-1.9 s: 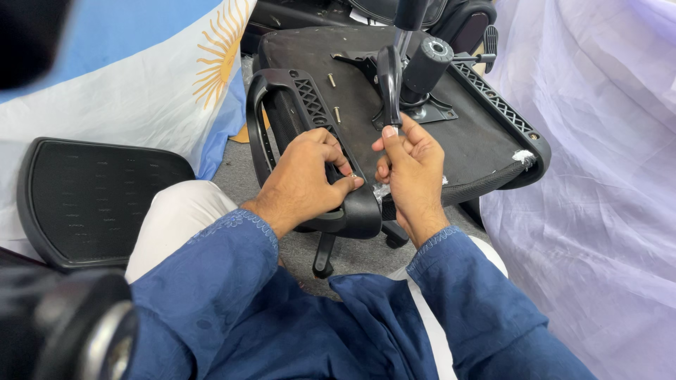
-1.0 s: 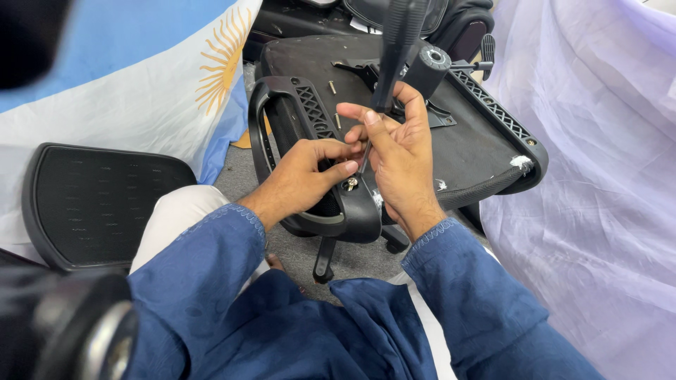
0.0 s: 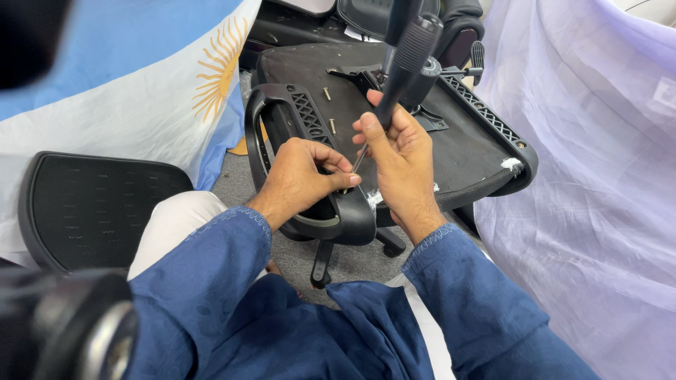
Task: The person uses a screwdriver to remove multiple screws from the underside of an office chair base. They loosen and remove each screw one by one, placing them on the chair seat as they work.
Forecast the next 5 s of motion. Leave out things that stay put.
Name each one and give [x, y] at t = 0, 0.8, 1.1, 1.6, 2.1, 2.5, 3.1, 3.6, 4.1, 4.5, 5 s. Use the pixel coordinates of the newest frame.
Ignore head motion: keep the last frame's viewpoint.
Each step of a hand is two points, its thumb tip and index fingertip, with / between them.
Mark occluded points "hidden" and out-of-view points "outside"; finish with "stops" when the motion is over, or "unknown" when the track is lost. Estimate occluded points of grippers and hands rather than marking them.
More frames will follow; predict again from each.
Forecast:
black-handled screwdriver: [394, 90] [397, 82] [382, 82] [393, 88] [395, 92] [412, 95] [391, 84] [390, 81] [393, 87] [384, 80] [401, 93]
left hand: [353, 181]/[343, 175] [362, 172]/[368, 151] [359, 176]/[359, 166] [364, 183]/[349, 171] [372, 185]/[369, 163] [365, 186]/[352, 170] [366, 179]/[367, 157] [359, 182]/[356, 168] [356, 188]/[343, 172] [356, 184]/[347, 169] [356, 189]/[345, 176]
right hand: [366, 119]/[368, 96] [371, 111]/[366, 89] [371, 119]/[363, 94] [363, 132]/[370, 107] [363, 129]/[375, 98] [375, 113]/[378, 93] [373, 114]/[381, 82] [376, 111]/[378, 83] [365, 115]/[372, 89] [370, 111]/[368, 89] [365, 115]/[370, 91]

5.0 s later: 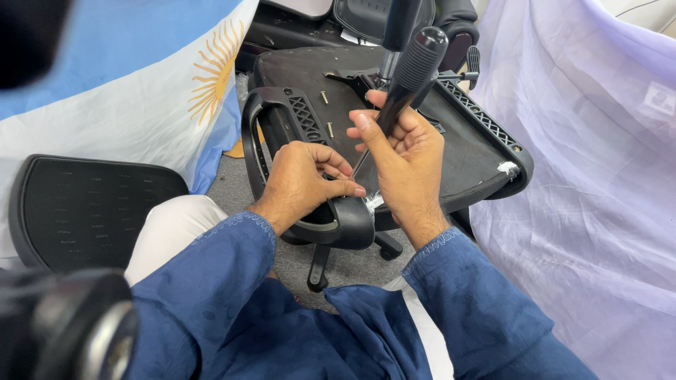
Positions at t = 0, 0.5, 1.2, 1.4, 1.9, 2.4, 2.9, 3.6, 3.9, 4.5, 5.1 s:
black-handled screwdriver: [399, 97] [409, 103] [417, 106] [417, 108] [428, 107] [411, 120] [406, 124] [393, 118] [413, 121] [362, 124] [353, 140]
brass screw: hidden hidden [349, 188] [349, 187] [348, 185] [349, 186] [347, 166] [261, 74] stops
black office chair seat with armrests: [389, 131] [389, 131] [389, 131] [389, 131] [389, 131] [389, 131] [389, 131] [397, 129] [389, 127] [377, 120] [357, 120]
left hand: [355, 192]/[343, 178] [356, 191]/[350, 158] [353, 189]/[354, 178] [354, 192]/[346, 181] [352, 200]/[351, 187] [359, 199]/[341, 187] [351, 168]/[347, 155] [365, 182]/[296, 140] [352, 181]/[284, 136] [294, 139]/[287, 110] [329, 158]/[315, 133]
right hand: [363, 119]/[368, 94] [369, 118]/[380, 91] [368, 110]/[399, 79] [359, 109]/[385, 81] [386, 105]/[365, 111] [393, 116]/[384, 130] [386, 139]/[380, 135] [384, 147]/[386, 141] [408, 159]/[419, 143] [364, 161]/[367, 139] [361, 177]/[371, 159]

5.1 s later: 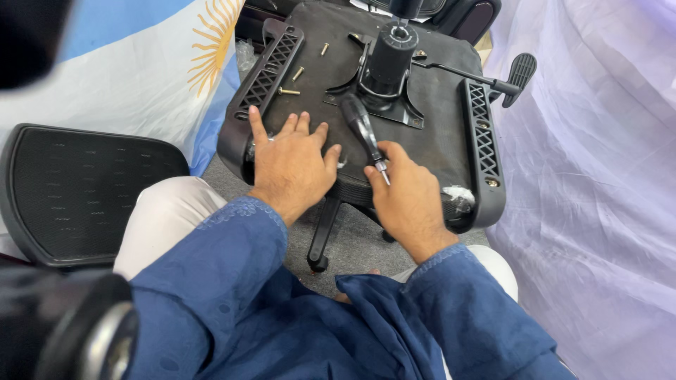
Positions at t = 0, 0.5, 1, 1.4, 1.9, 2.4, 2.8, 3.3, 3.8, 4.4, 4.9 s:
black-handled screwdriver: [362, 130] [337, 114] [373, 114] [353, 124] [347, 120] [396, 95] [374, 90] [363, 100] [377, 102] [380, 102] [390, 106]
black office chair seat with armrests: [368, 109] [349, 97] [340, 105] [342, 105] [352, 104] [352, 110] stops
left hand: [336, 148]/[322, 121] [291, 134]/[297, 127] [397, 236]/[362, 160] [379, 233]/[356, 164] [380, 221]/[359, 172] [357, 168]/[369, 153] [372, 182]/[372, 176] [363, 188]/[369, 184] [362, 187]/[366, 186] [357, 191]/[363, 186] [353, 185]/[364, 178]
right hand: [369, 169]/[380, 150] [344, 152]/[354, 127] [381, 152]/[394, 130] [367, 159]/[378, 139] [367, 155]/[374, 138] [398, 118]/[384, 109] [371, 141]/[371, 104] [365, 158]/[364, 113] [377, 141]/[369, 114] [378, 142]/[367, 118] [388, 139]/[369, 115]

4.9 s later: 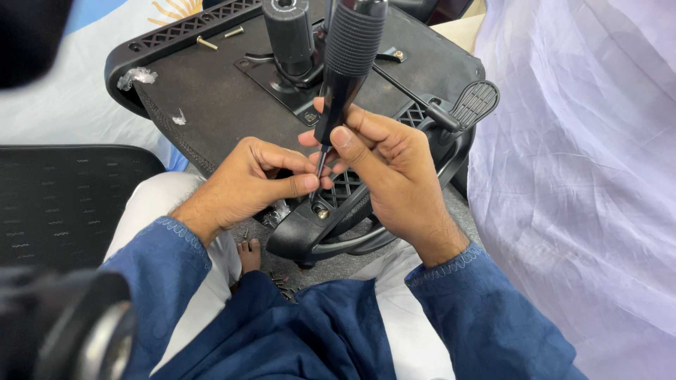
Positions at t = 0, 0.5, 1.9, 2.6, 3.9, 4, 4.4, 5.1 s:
black-handled screwdriver: [340, 90] [334, 96] [347, 98] [340, 91] [344, 98] [347, 98] [355, 93] [355, 91]
brass screw: [322, 213] [319, 211] [325, 203] [323, 202] [323, 204] [321, 203] stops
left hand: [314, 182]/[328, 172] [320, 192]/[332, 182] [334, 191]/[338, 182] [333, 190]/[339, 189] [331, 195]/[345, 193] [331, 188]/[344, 188] [334, 187]/[344, 185] [340, 181]/[351, 177]
right hand: [339, 131]/[318, 102] [339, 140]/[316, 113] [337, 140]/[323, 102] [329, 146]/[334, 79] [338, 149]/[336, 97] [340, 145]/[338, 94] [330, 142]/[334, 105] [344, 144]/[335, 101]

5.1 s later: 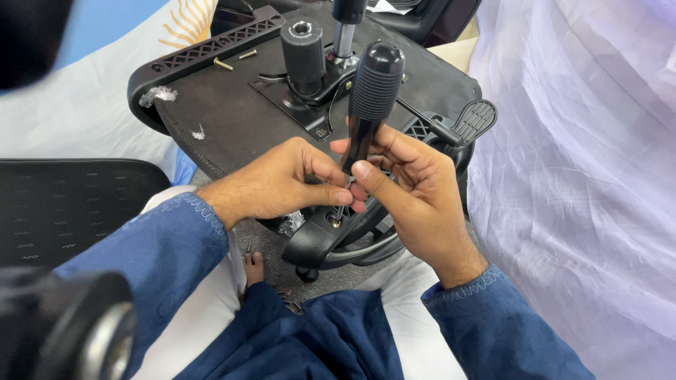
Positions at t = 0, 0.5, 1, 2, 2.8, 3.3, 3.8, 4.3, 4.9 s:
black-handled screwdriver: [367, 118] [370, 119] [387, 125] [376, 119] [368, 120] [370, 121] [372, 118] stops
left hand: [348, 201]/[358, 197] [354, 211]/[354, 188] [361, 200]/[356, 180] [361, 192]/[359, 187] [357, 194]/[355, 168] [358, 195]/[352, 180] [358, 194]/[358, 173] [356, 196]/[357, 186] [358, 197]/[343, 186]
right hand: [355, 167]/[347, 127] [357, 167]/[354, 109] [355, 160]/[370, 103] [365, 152]/[369, 97] [356, 152]/[370, 82] [360, 152]/[367, 89] [361, 155]/[363, 98] [367, 159]/[354, 107] [347, 159]/[352, 102]

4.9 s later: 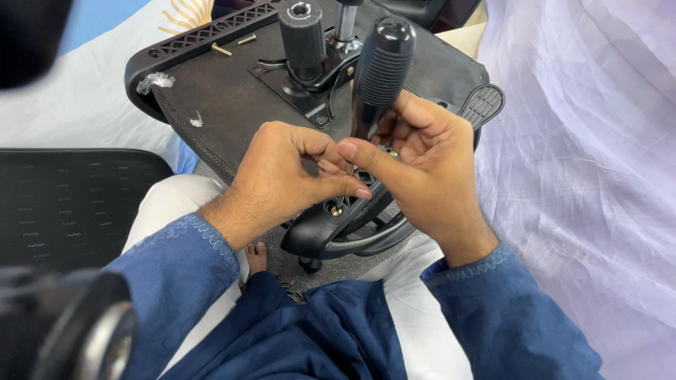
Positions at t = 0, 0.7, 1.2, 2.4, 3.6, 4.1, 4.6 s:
black-handled screwdriver: [372, 101] [374, 105] [371, 107] [378, 94] [388, 100] [384, 97] [385, 94]
left hand: [361, 188]/[345, 176] [360, 197]/[351, 181] [359, 199]/[348, 186] [356, 199]/[345, 182] [359, 194]/[359, 181] [358, 193]/[353, 181] [359, 194]/[358, 177]
right hand: [350, 147]/[356, 87] [364, 150]/[362, 82] [361, 154]/[358, 92] [349, 142]/[356, 75] [354, 144]/[366, 74] [355, 139]/[370, 58] [354, 137]/[366, 61]

